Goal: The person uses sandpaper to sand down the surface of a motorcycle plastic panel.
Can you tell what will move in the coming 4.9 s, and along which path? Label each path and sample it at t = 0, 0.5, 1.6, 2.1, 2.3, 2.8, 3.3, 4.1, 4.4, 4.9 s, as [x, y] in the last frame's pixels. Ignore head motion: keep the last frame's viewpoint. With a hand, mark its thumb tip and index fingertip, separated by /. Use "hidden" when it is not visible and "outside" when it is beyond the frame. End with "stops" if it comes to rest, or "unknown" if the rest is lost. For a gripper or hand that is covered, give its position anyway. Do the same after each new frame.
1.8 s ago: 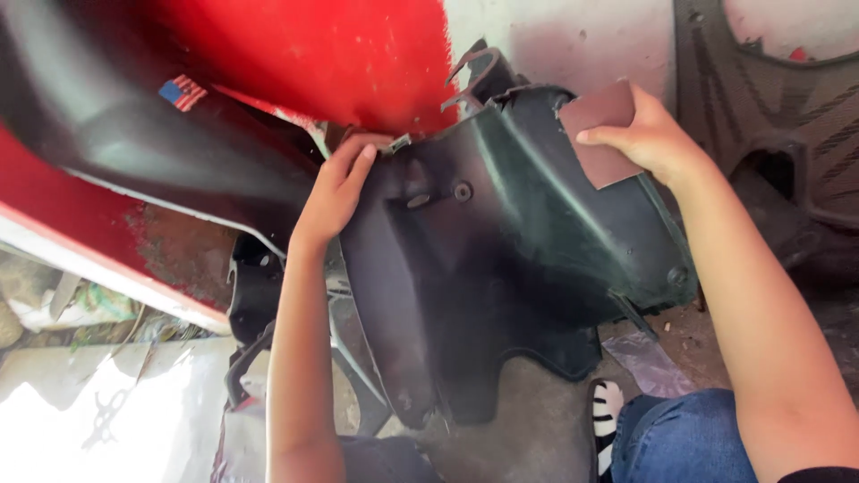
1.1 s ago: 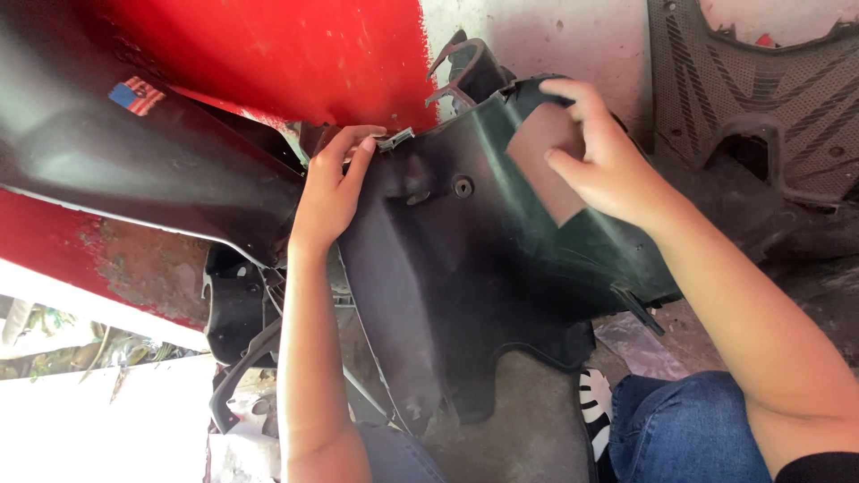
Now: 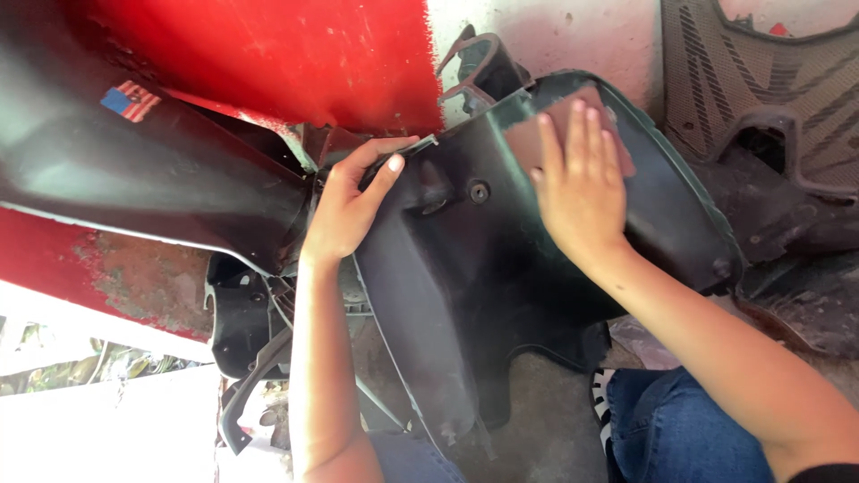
brown sandpaper sheet: [568, 142] [572, 152] [599, 159] [598, 173] [603, 167] [581, 148] [543, 156] [602, 143] [607, 149] [589, 170]
right hand: [533, 176]/[546, 118] [538, 186]/[542, 132] [558, 194]/[584, 128] [562, 205]/[575, 146] [563, 201]/[578, 137] [530, 186]/[555, 118] [516, 185]/[516, 128] [562, 178]/[587, 115] [575, 183]/[596, 125] [558, 196]/[579, 139]

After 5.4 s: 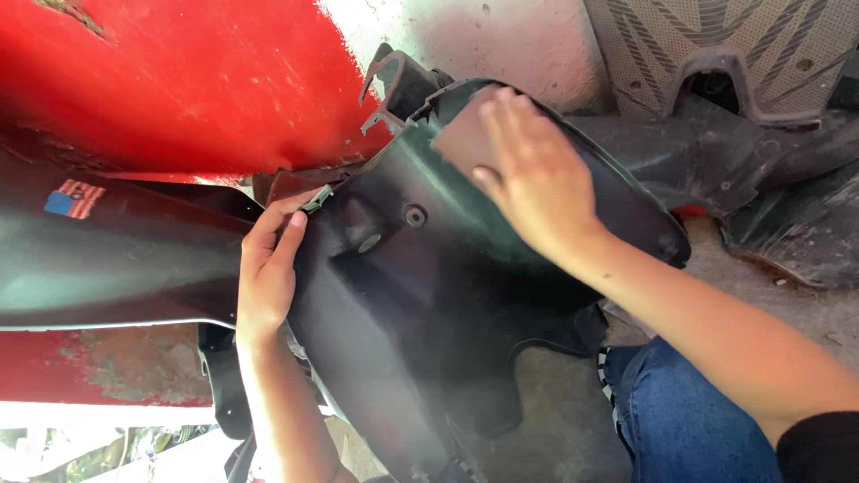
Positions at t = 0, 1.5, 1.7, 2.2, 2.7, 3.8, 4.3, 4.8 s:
brown sandpaper sheet: [490, 145] [554, 197] [550, 202] [533, 175] [493, 190] [484, 140] [484, 183] [506, 152]
left hand: [300, 216]/[317, 195] [290, 216]/[310, 195] [289, 215]/[307, 195] [290, 214]/[309, 193] [288, 216]/[307, 195] [306, 225]/[307, 197] [310, 225]/[307, 195] [313, 227]/[308, 194]
right hand: [474, 184]/[480, 121] [536, 237]/[537, 181] [534, 247]/[536, 182] [512, 229]/[502, 167] [486, 224]/[470, 168] [470, 191]/[469, 125] [481, 217]/[463, 164] [495, 201]/[491, 137]

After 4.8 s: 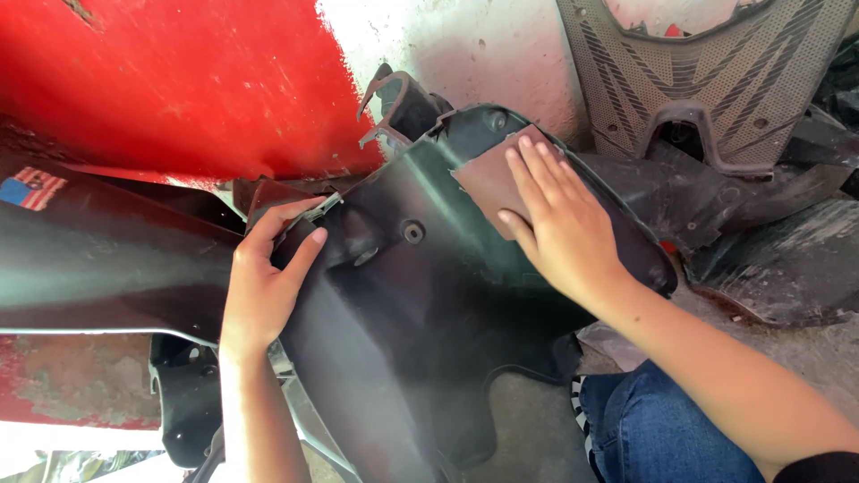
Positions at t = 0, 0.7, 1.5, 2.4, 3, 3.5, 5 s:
brown sandpaper sheet: [513, 180] [544, 206] [541, 222] [523, 207] [494, 182] [465, 208] [533, 213]
right hand: [498, 225]/[500, 165] [533, 249]/[535, 190] [533, 259]/[531, 201] [520, 242]/[522, 184] [490, 220]/[491, 165] [472, 236]/[446, 199] [522, 246]/[522, 201]

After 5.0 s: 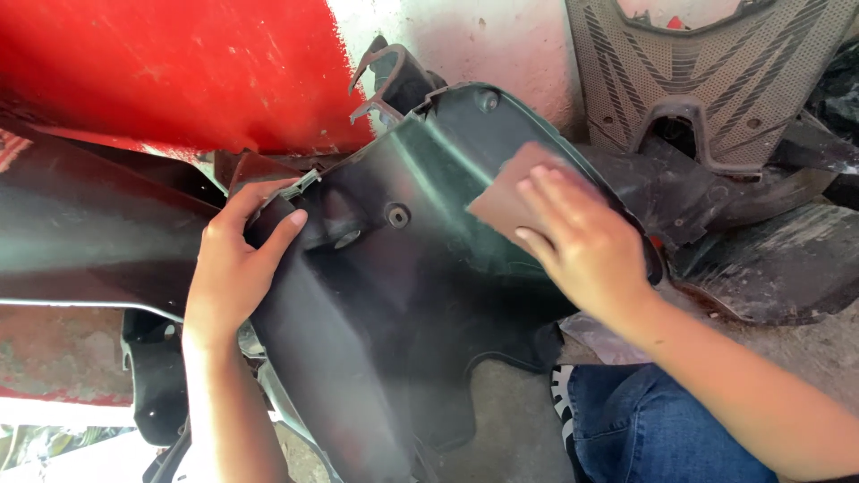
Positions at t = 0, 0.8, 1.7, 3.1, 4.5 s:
brown sandpaper sheet: [532, 201] [567, 225] [507, 183] [519, 208] [472, 183]
right hand: [517, 235]/[521, 189] [556, 266]/[567, 215] [506, 227]/[498, 181] [518, 246]/[527, 189] [479, 225]/[481, 169]

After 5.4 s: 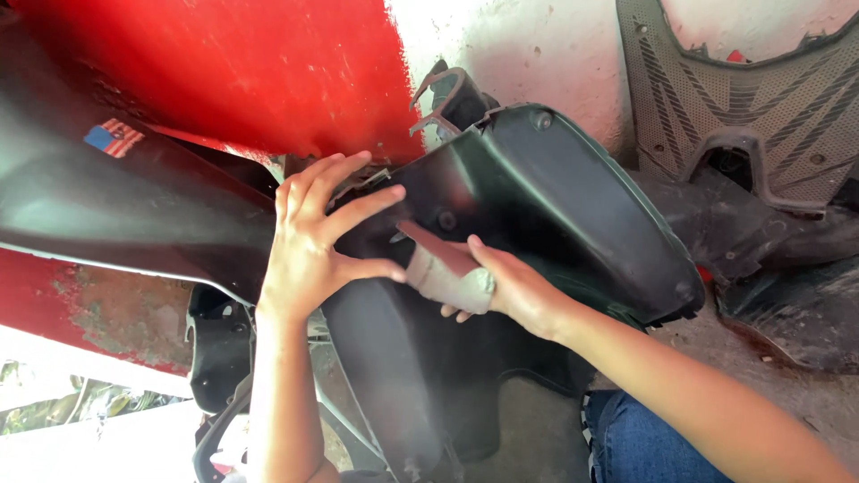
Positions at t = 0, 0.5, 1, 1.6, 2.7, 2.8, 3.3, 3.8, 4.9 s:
brown sandpaper sheet: [444, 267] [434, 280] [459, 232] [414, 219] [405, 243] [404, 243] [420, 232] [421, 220] [413, 226]
left hand: [399, 265]/[387, 187] [393, 253]/[387, 240] [391, 251]/[392, 227] [392, 247]/[388, 208] [365, 229]/[380, 203] [363, 231]/[379, 204] [375, 232]/[376, 209] [384, 235]/[382, 212] [387, 249]/[387, 215]
right hand: [479, 237]/[437, 250] [441, 314]/[426, 257] [477, 254]/[450, 215] [432, 224]/[421, 206] [432, 261]/[394, 234] [435, 265]/[392, 236] [430, 272]/[408, 217] [451, 227]/[402, 210] [420, 277]/[402, 204]

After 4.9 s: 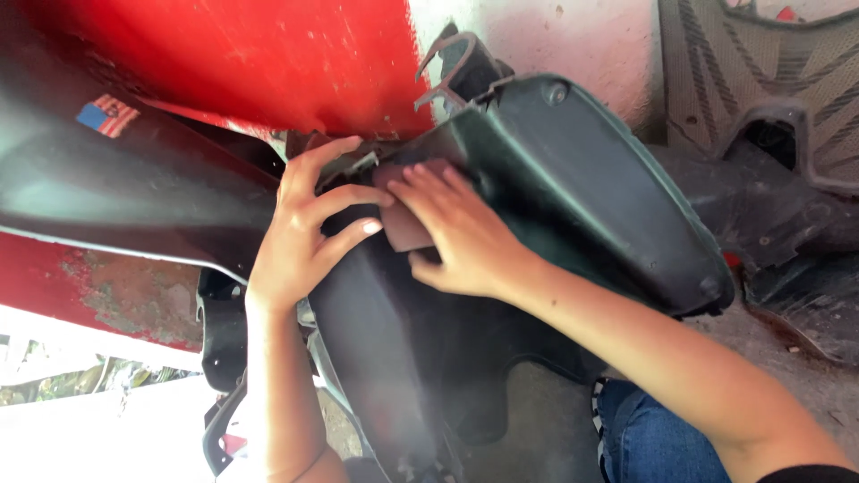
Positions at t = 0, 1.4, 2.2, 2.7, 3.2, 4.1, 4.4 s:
brown sandpaper sheet: [413, 204] [419, 192] [387, 221] [399, 214] [356, 285] [354, 292] [356, 353]
left hand: [383, 230]/[382, 193] [372, 210]/[351, 142] [353, 190]/[349, 142] [350, 189]/[349, 142] [285, 162]/[323, 132] [295, 154]/[333, 148] [319, 160]/[333, 149]
right hand: [422, 257]/[401, 180] [404, 258]/[415, 165] [393, 259]/[395, 180] [405, 243]/[403, 172] [369, 318]/[344, 242] [372, 327]/[327, 276] [371, 377]/[323, 324]

